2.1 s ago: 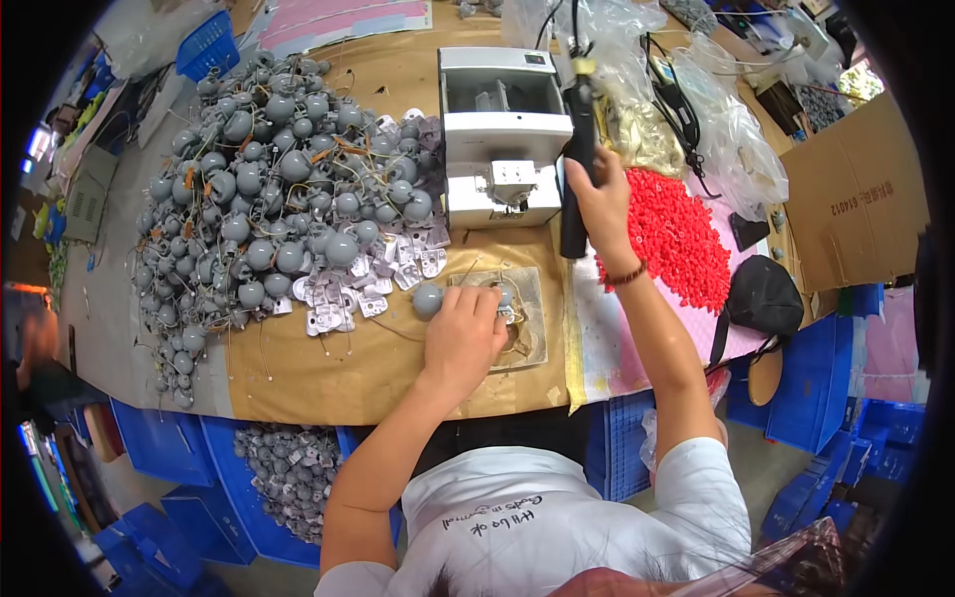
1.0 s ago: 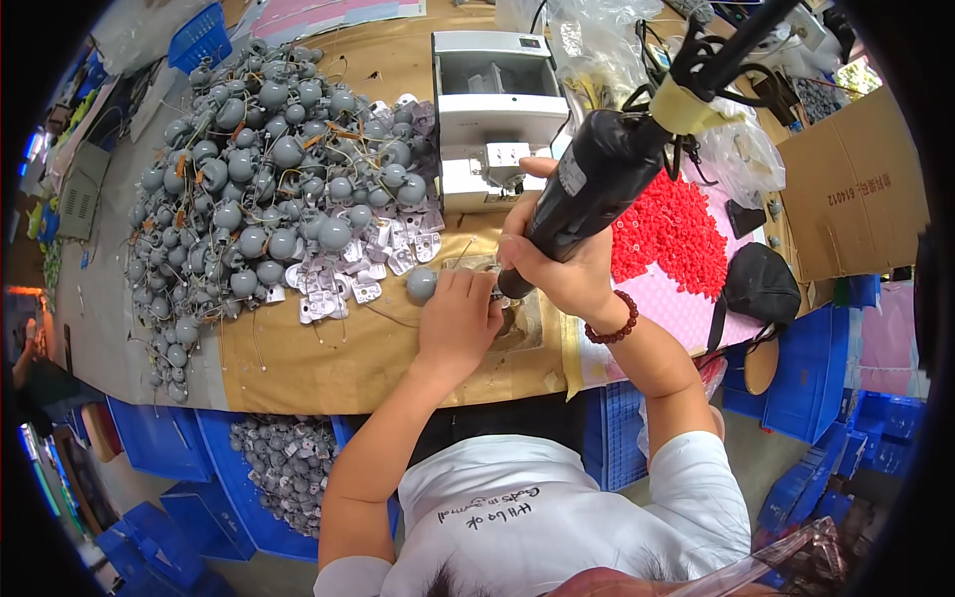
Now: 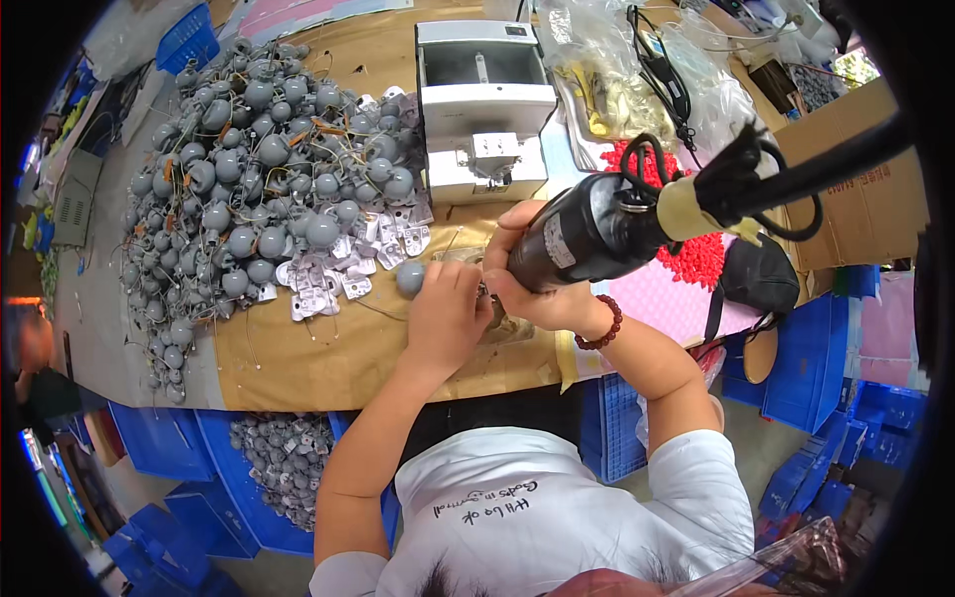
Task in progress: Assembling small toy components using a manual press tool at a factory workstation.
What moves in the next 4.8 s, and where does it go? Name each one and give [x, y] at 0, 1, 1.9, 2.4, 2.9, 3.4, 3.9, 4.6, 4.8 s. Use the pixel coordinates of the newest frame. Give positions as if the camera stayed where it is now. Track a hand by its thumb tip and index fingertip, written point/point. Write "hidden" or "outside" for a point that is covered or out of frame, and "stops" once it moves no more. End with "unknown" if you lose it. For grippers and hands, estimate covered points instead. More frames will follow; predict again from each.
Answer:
black electric screwdriver: [579, 236] [554, 137] stops
gray ball toy part with cord: [412, 278] [412, 278] [412, 278] [412, 278] [412, 278] [416, 280] [276, 259] [341, 367] [425, 391]
white plastic plate: hidden hidden hidden [366, 329] [493, 293] [479, 290] stops
left hand: [484, 301]/[478, 281] [485, 308]/[486, 284] [343, 353]/[341, 336] [365, 343]/[363, 328] [485, 307]/[490, 290] [425, 301]/[422, 264] [309, 263]/[270, 200] [359, 366]/[370, 310] [434, 414]/[457, 363]
right hand: [485, 281]/[496, 222] [559, 197]/[564, 173] [597, 214]/[595, 211] [592, 213]/[593, 211] [586, 216]/[585, 210] [491, 306]/[488, 297] [493, 306]/[481, 284] [483, 293]/[482, 247] [472, 330]/[448, 272]

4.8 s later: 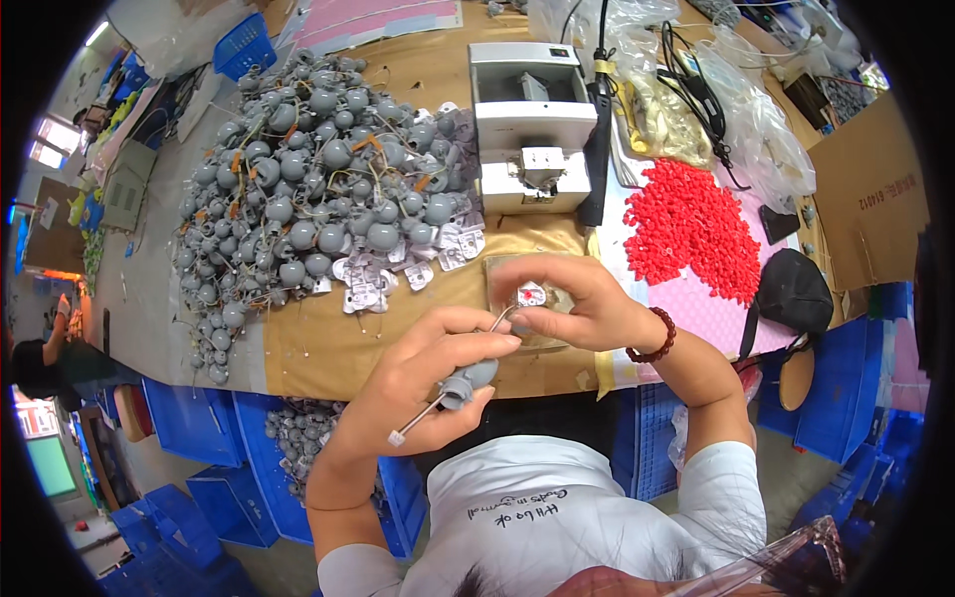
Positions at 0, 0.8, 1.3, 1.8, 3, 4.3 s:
black electric screwdriver: [598, 152] [598, 152] [598, 152] [598, 152] [598, 152] [675, 91]
gray ball toy part with cord: [472, 373] [472, 352] [497, 356] [512, 315] [532, 285] [533, 279]
left hand: [478, 396]/[503, 346] [466, 374]/[483, 362] [499, 394]/[510, 380] [518, 332]/[530, 297] [515, 328]/[524, 303] [526, 305]/[528, 278]
right hand: [518, 323]/[500, 269] [554, 319]/[541, 309] [552, 321]/[536, 301] [587, 311]/[565, 292] [535, 295]/[548, 276] [580, 115]/[606, 64]

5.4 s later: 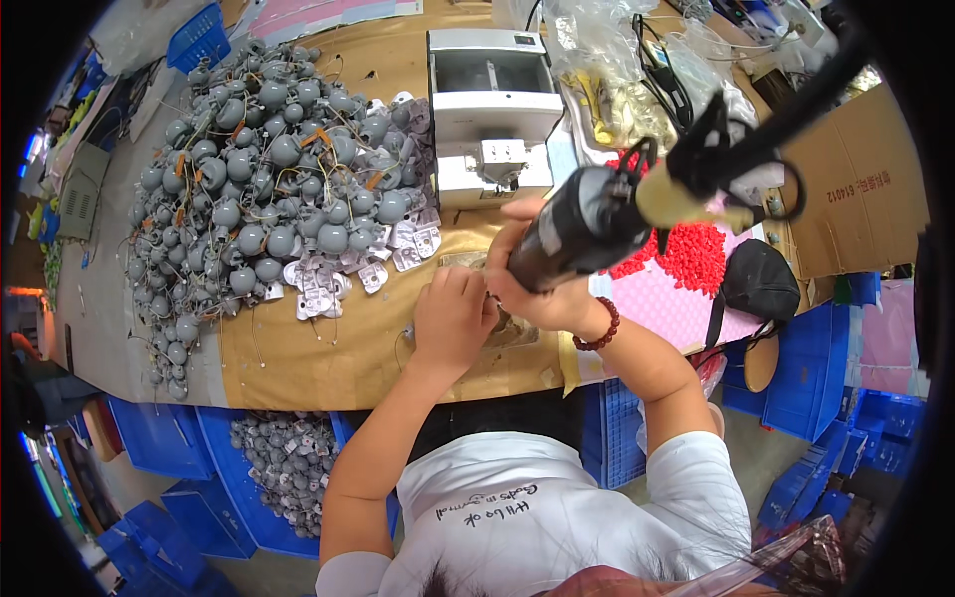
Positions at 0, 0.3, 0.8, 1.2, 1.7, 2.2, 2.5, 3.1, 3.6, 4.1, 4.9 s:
black electric screwdriver: [579, 228] [571, 257] [558, 277] [584, 219] [560, 142] stops
gray ball toy part with cord: [489, 298] [488, 296] [486, 293] [484, 290] [494, 290] [474, 275] hidden hidden hidden hidden hidden
white plastic plate: hidden hidden hidden hidden hidden hidden hidden [345, 327] [444, 347] [488, 297] [490, 291]
left hand: [487, 302]/[485, 283] [493, 303]/[486, 289] [495, 305]/[487, 282] [485, 302]/[480, 269] [488, 311]/[484, 283] [467, 302]/[462, 272] [358, 471]/[358, 444] [347, 348]/[343, 336] [438, 357]/[440, 332] [487, 310]/[489, 280] [305, 110]/[316, 96]
right hand: [487, 275]/[502, 202] [482, 302]/[492, 236] [484, 303]/[487, 258] [502, 262]/[515, 209] [517, 265]/[519, 247] [498, 220]/[490, 220] [556, 236]/[553, 221] [600, 218]/[600, 213] [597, 234]/[597, 229] [506, 303]/[504, 294] [501, 309]/[494, 297]

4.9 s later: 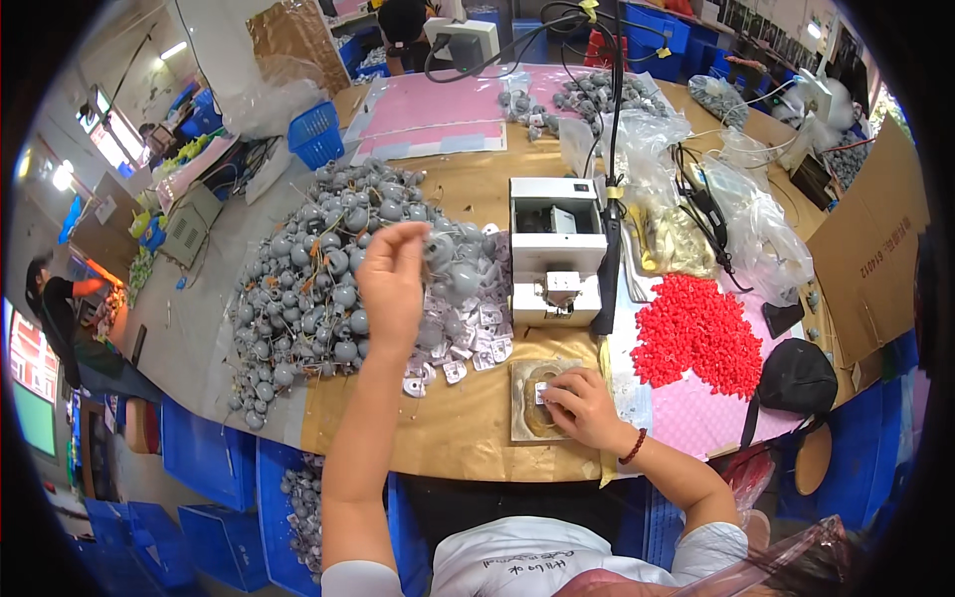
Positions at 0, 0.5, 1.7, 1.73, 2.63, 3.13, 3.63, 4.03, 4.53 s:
gray ball toy part with cord: [437, 251] [432, 296] [446, 341] [447, 349] [494, 318] [504, 425] [524, 438] [518, 431] [527, 408]
left hand: [420, 239]/[428, 231] [401, 264]/[413, 254] [449, 351]/[442, 327] [457, 355]/[447, 330] [475, 296]/[480, 291] [499, 415]/[517, 369] [535, 447]/[528, 419] [525, 442]/[522, 411] [533, 423]/[545, 395]
right hand: [552, 409]/[547, 397] [566, 392]/[561, 378] [492, 329]/[485, 323] [492, 329]/[486, 324] [490, 380]/[477, 372] [536, 413]/[526, 402] [561, 413]/[547, 398] [559, 420]/[547, 397] [592, 399]/[576, 381]

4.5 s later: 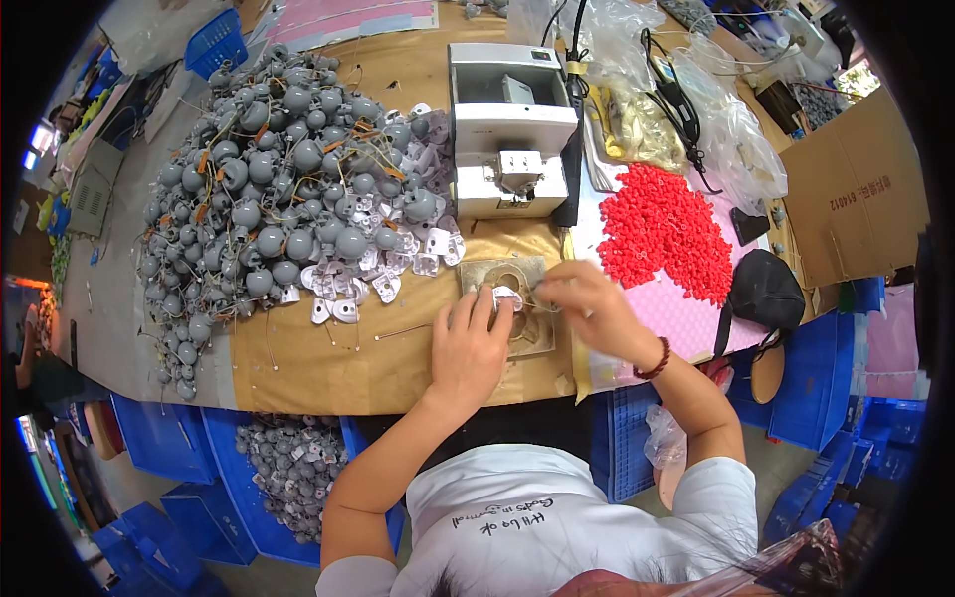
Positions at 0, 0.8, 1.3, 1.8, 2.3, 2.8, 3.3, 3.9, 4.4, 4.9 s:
black electric screwdriver: [570, 152] [570, 152] [570, 152] [570, 152] [668, 137] [555, 76] [571, 204] [588, 263] [577, 284] [628, 173]
gray ball toy part with cord: [486, 319] [520, 285] [511, 288] [507, 301] [510, 299] [512, 296] [510, 312] hidden hidden [506, 286]
left hand: [494, 337]/[507, 303] [495, 329]/[501, 304] [489, 331]/[499, 310] [501, 315]/[500, 286] [502, 313]/[503, 286] [503, 311]/[501, 284] [502, 313]/[499, 283] [507, 310]/[502, 294] [506, 310]/[501, 290] [503, 309]/[494, 279]
right hand: [563, 305]/[545, 284] [545, 284]/[548, 257] [514, 304]/[505, 265] [562, 194]/[573, 165] [593, 150]/[640, 109] [500, 112]/[518, 68] [503, 256]/[531, 162] [506, 298]/[519, 238] [508, 314]/[517, 259] [574, 195]/[583, 182]

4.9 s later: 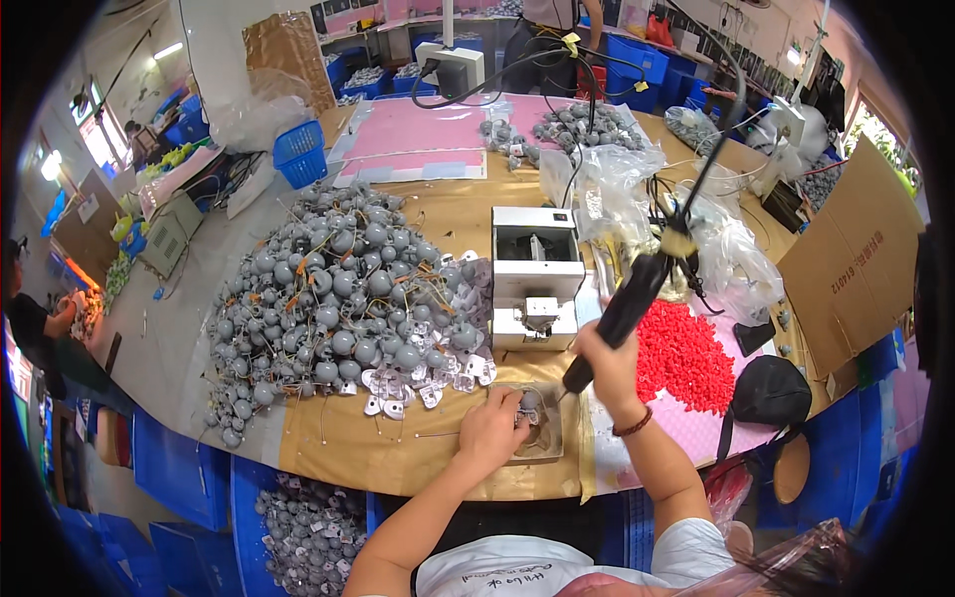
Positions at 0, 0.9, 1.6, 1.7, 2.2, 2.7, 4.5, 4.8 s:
black electric screwdriver: [624, 310] [586, 292] stops
white plastic plate: hidden hidden hidden [376, 402] [376, 432] hidden [529, 414] [529, 414]
gray ball toy part with cord: hidden hidden hidden hidden hidden hidden [437, 415] [469, 472]
left hand: [524, 421]/[519, 396] [523, 424]/[526, 399] [369, 417]/[367, 397] [374, 414]/[369, 397] [375, 444]/[365, 437] [529, 432]/[533, 420] [431, 366]/[443, 373] [457, 444]/[469, 446]
right hand: [581, 331]/[590, 320] [549, 374]/[546, 374] [542, 436]/[536, 431] [553, 445]/[547, 438] [614, 382]/[609, 379] [611, 381]/[607, 377] [616, 374]/[615, 371] [617, 367]/[618, 362]

